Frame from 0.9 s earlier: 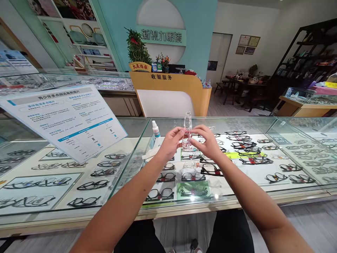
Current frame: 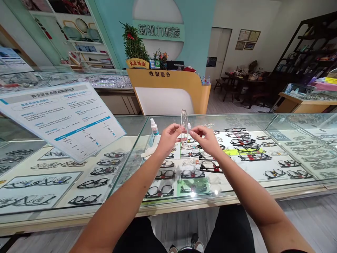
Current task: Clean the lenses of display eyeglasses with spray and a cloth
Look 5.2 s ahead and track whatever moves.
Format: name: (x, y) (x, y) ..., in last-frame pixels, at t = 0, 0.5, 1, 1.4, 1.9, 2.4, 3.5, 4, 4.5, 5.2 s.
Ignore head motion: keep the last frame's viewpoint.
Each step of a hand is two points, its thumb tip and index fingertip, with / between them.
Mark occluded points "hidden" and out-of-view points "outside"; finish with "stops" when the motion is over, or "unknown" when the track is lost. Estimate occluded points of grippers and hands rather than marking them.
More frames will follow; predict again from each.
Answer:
clear-framed eyeglasses: (184, 126) (186, 127) (187, 125) (189, 126) (181, 120) (188, 124) (196, 125) (196, 124) (195, 123) (185, 131)
small white spray bottle: (154, 127) (154, 127) (154, 127) (154, 127) (154, 127) (154, 127) (154, 127) (154, 127) (157, 126) (175, 133)
left hand: (186, 126)/(183, 130) (187, 127)/(184, 131) (186, 128)/(184, 131) (190, 131)/(188, 134) (183, 125)/(181, 128) (187, 130)/(184, 131) (148, 117)/(145, 115) (148, 119)/(146, 120) (164, 127)/(161, 126) (178, 122)/(179, 135)
right hand: (188, 132)/(190, 136) (187, 133)/(187, 137) (207, 120)/(207, 118) (190, 130)/(202, 118) (200, 131)/(204, 118) (184, 139)/(185, 130) (187, 135)/(187, 128) (188, 134)/(187, 128) (189, 133)/(186, 128) (185, 138)/(179, 139)

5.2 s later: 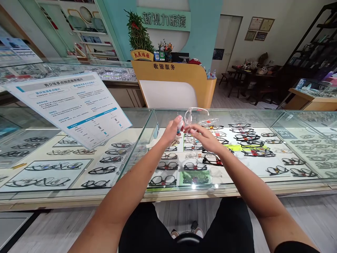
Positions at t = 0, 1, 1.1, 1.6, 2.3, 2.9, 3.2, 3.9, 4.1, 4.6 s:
clear-framed eyeglasses: (190, 123) (197, 118) (197, 119) (196, 119) (196, 118) (196, 119) (197, 119) (198, 117) stops
small white spray bottle: (180, 124) (175, 121) (165, 116) (160, 120) stops
beige cleaning cloth: (155, 143) (155, 143) (155, 143) (155, 143) (155, 143) (172, 137) (172, 137) (177, 127) (177, 128) (180, 130)
left hand: (182, 114)/(183, 128) (178, 115)/(177, 124) (170, 116)/(169, 119) (165, 123)/(164, 121) (178, 140)/(177, 139) (176, 128)/(175, 130) (176, 126)/(174, 130) (173, 110)/(170, 119) (172, 111)/(173, 115) (172, 105)/(174, 116)
right hand: (189, 130)/(183, 132) (197, 121)/(190, 121) (197, 121)/(190, 121) (196, 122)/(189, 123) (197, 121)/(189, 122) (197, 121)/(190, 121) (196, 121)/(190, 122) (200, 118)/(192, 119) stops

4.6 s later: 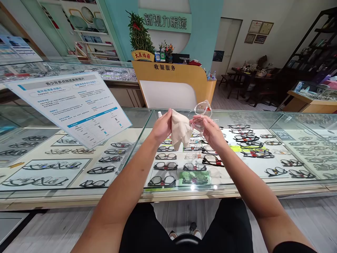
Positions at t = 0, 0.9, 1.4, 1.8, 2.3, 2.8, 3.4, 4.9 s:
clear-framed eyeglasses: (200, 117) (192, 123) (193, 123) (192, 125) (190, 125) (190, 127) (192, 127) (192, 129)
beige cleaning cloth: (181, 129) (183, 127) (184, 122) (187, 121) (188, 124) hidden hidden hidden
left hand: (173, 106)/(175, 116) (183, 113)/(176, 118) (184, 113)/(176, 119) (191, 118)/(185, 123) (191, 118)/(184, 116) (194, 126)/(190, 125) (194, 122)/(191, 124) unknown
right hand: (202, 118)/(194, 118) (191, 127)/(183, 128) (190, 127)/(184, 130) (189, 129)/(183, 134) (189, 130)/(183, 136) (192, 130)/(186, 139) (194, 127)/(188, 137) (194, 129)/(190, 141)

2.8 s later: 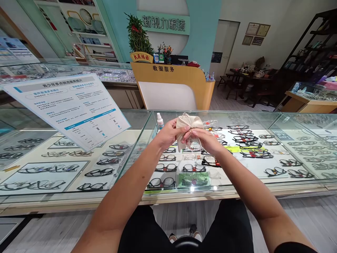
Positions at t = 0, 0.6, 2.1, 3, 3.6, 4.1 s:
clear-framed eyeglasses: (189, 129) (191, 128) (191, 130) (191, 129) (199, 118) (196, 119)
beige cleaning cloth: (187, 128) (188, 128) hidden (189, 130) (190, 139) (190, 140)
right hand: (191, 131)/(185, 141) (193, 128)/(187, 138) (193, 130)/(189, 142) (193, 128)/(187, 139) (202, 119)/(194, 124) (200, 121)/(191, 127)

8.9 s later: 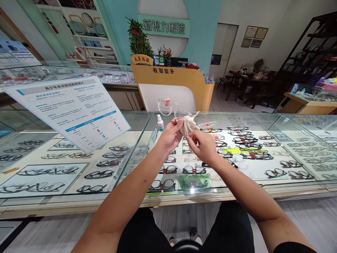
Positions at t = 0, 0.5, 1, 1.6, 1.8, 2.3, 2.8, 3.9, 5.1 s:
clear-framed eyeglasses: (172, 111) (192, 118) (199, 119) (200, 119) (200, 119) (197, 120) (197, 121) (200, 120) (196, 120)
beige cleaning cloth: (189, 126) (194, 142) (194, 144) (194, 144) (194, 144) (193, 142) stops
left hand: (186, 119)/(182, 120) (199, 132)/(194, 134) (199, 132)/(198, 137) (200, 135)/(200, 137) (202, 135)/(200, 139) (198, 129)/(196, 132) (197, 127)/(197, 135) (202, 134)/(201, 130) (205, 133)/(198, 130)
right hand: (187, 137)/(188, 142) (202, 120)/(195, 124) (203, 122)/(195, 124) (203, 122)/(196, 122) (203, 121)/(196, 121) (200, 123)/(193, 126) (198, 124)/(191, 127) (201, 122)/(194, 122) (199, 123)/(190, 125)

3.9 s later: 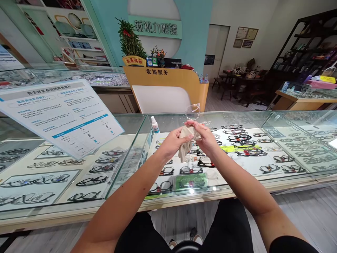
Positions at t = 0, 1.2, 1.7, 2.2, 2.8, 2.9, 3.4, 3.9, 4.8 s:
clear-framed eyeglasses: (193, 120) (190, 121) (194, 120) (191, 122) (192, 122) (192, 122) (203, 114) (200, 98) (179, 76)
beige cleaning cloth: (186, 139) (188, 141) (189, 143) (185, 145) (186, 144) (185, 146) (173, 135) (162, 149) (162, 149)
left hand: (196, 134)/(195, 131) (198, 133)/(192, 131) (193, 131)/(195, 134) (194, 127)/(191, 129) (197, 131)/(192, 127) (193, 126)/(190, 129) (177, 122)/(176, 126) (190, 110)/(179, 65) (179, 94)/(151, 57)
right hand: (193, 122)/(187, 123) (191, 123)/(183, 126) (196, 120)/(189, 123) (191, 123)/(182, 125) (193, 122)/(184, 123) (190, 123)/(182, 125) (206, 114)/(198, 115) (203, 90)/(196, 108) (187, 104)/(204, 51)

